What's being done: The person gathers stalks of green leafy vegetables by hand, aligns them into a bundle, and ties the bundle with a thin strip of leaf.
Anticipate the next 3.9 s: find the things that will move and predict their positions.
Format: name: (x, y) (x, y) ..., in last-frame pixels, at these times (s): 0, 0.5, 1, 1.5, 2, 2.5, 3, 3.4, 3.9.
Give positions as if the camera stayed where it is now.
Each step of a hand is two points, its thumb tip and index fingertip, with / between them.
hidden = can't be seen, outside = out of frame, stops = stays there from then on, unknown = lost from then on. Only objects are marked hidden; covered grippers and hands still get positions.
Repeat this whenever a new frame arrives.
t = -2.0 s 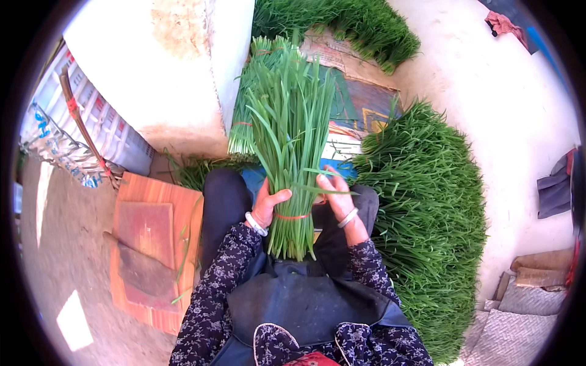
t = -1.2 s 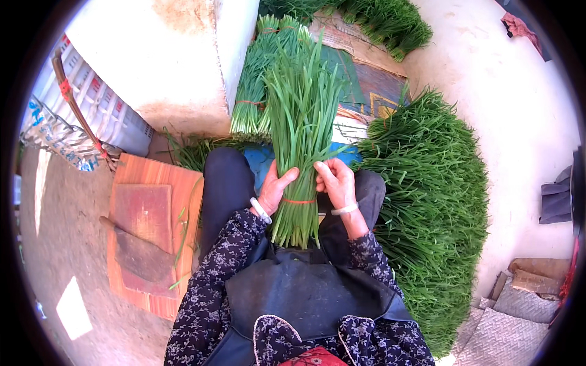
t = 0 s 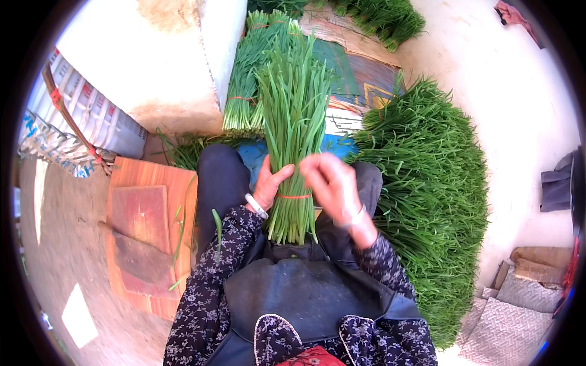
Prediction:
bundle of garlic chives tied with red string: (293, 141) (300, 141) (301, 143) (291, 139) (300, 140) (304, 95) (319, 131) (320, 141) (321, 136)
left hand: (291, 166)/(285, 150) (297, 169)/(291, 153) (297, 169)/(294, 152) (285, 166)/(282, 150) (298, 159)/(285, 133) (299, 140)/(293, 118) (312, 177)/(309, 156) (310, 176)/(309, 157) (314, 178)/(314, 159)
right hand: (302, 173)/(304, 167) (320, 143)/(313, 131) (325, 129)/(324, 127) (291, 167)/(327, 133) (307, 155)/(324, 136) (312, 143)/(326, 116) (321, 180)/(327, 155) (405, 185)/(415, 171) (347, 179)/(353, 161)

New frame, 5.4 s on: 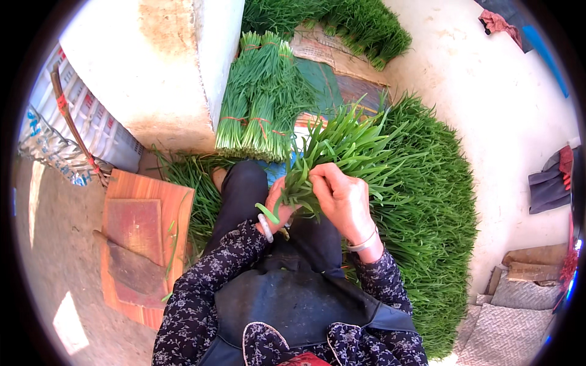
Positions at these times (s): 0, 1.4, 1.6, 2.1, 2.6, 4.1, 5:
bundle of garlic chives tied with red string: (325, 163) (333, 173) (331, 186) (332, 202) (330, 203) (334, 208) (334, 213)
left hand: (302, 203)/(298, 180) (307, 212)/(301, 178) (305, 215)/(299, 179) (293, 223)/(307, 188) (291, 217)/(312, 191) (291, 218)/(318, 198) (295, 217)/(316, 197)
right hand: (316, 176)/(317, 172) (327, 193)/(328, 186) (349, 236)/(344, 243) (397, 172)/(397, 165) (372, 167)/(371, 163) (383, 205)/(382, 201) (396, 222)/(400, 218)

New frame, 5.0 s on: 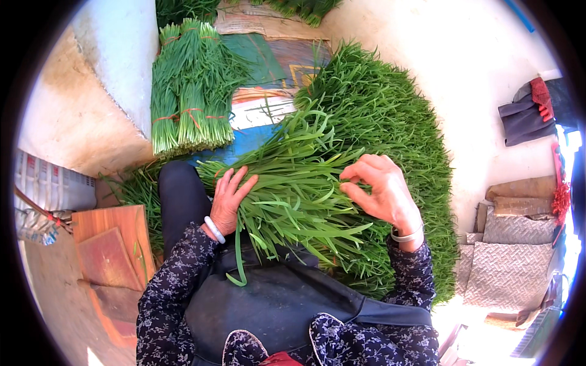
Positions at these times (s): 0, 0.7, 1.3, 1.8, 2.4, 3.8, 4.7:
bundle of garlic chives tied with red string: (282, 188) (267, 181) (269, 184) (272, 186) (234, 143) (265, 126) (238, 138)
left hand: (243, 203)/(257, 176) (239, 189)/(245, 174) (244, 198)/(245, 174) (245, 199)/(247, 173) (232, 176)/(227, 156) (255, 155)/(249, 135) (225, 151)/(226, 142)
right hand: (347, 185)/(351, 180) (350, 160)/(354, 155) (332, 135)/(330, 134) (304, 106)/(301, 96) (262, 194)/(282, 152) (274, 131)/(289, 113) (252, 139)/(263, 122)

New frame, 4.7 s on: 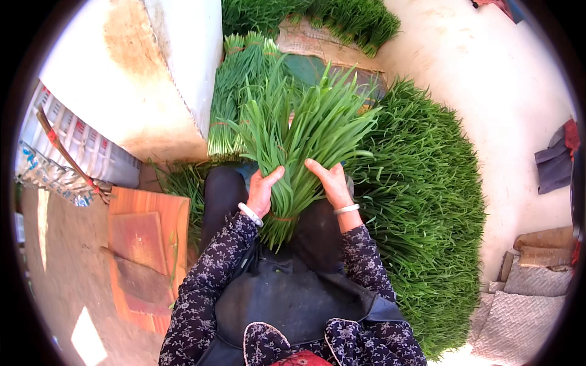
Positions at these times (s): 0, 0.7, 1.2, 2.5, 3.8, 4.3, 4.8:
bundle of garlic chives tied with red string: (295, 157) (283, 157) (283, 158) (293, 160) (286, 170) (294, 173) (302, 179)
left hand: (281, 167)/(283, 159) (273, 168)/(275, 160) (273, 169)/(279, 162) (279, 176)/(279, 162) (290, 207)/(285, 186) (292, 210)/(288, 187) (292, 210)/(288, 191)
right hand: (308, 161)/(319, 146) (286, 177)/(288, 172) (284, 182)/(290, 177) (311, 188)/(330, 168) (304, 186)/(301, 171) (347, 179)/(347, 167) (375, 172)/(371, 175)

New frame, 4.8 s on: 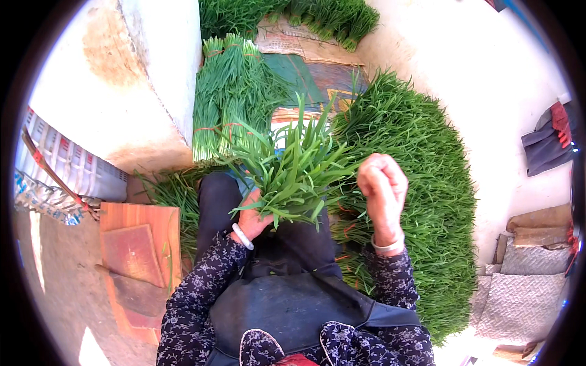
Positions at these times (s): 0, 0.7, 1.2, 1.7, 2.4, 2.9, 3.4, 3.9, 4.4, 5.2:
bundle of garlic chives tied with red string: (289, 178) (299, 187) (298, 193) (299, 196) (304, 200) (309, 200) (306, 198) (306, 191) stops
left hand: (282, 211)/(276, 192) (281, 212)/(278, 194) (278, 213)/(277, 195) (276, 216)/(276, 196) (283, 220)/(282, 197) (277, 223)/(283, 201) stops
right hand: (363, 167)/(360, 171) (388, 180)/(376, 187) (349, 213)/(341, 225) (348, 182)/(343, 175) (332, 160)/(328, 162) (344, 143)/(346, 129) (378, 126)/(367, 130) (302, 217)/(300, 206) (307, 233)/(305, 232) (307, 219)/(310, 221)

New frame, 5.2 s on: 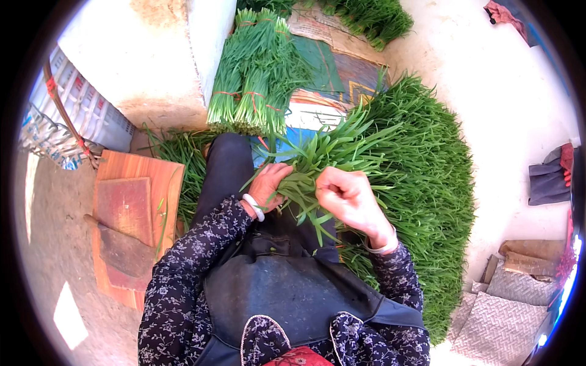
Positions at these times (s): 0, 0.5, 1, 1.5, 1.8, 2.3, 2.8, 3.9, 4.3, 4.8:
bundle of garlic chives tied with red string: (320, 165) (322, 163) (311, 147) (308, 104) (329, 121) (320, 140) (276, 153) (275, 141) (281, 148) (275, 138)
left hand: (285, 193)/(292, 167) (288, 190)/(291, 167) (287, 175)/(285, 155) (316, 86)/(310, 73) (246, 76)/(239, 46) (266, 177)/(291, 175) (242, 153)/(284, 158) (269, 170)/(273, 137) (270, 172)/(274, 140) (277, 171)/(260, 130)
right hand: (326, 191)/(329, 192) (321, 201)/(321, 193) (338, 210)/(339, 207) (293, 162)/(327, 123) (334, 155)/(321, 137) (332, 172)/(301, 172) (301, 160)/(289, 169) (304, 141)/(298, 130) (364, 112)/(370, 103) (292, 157)/(295, 143)

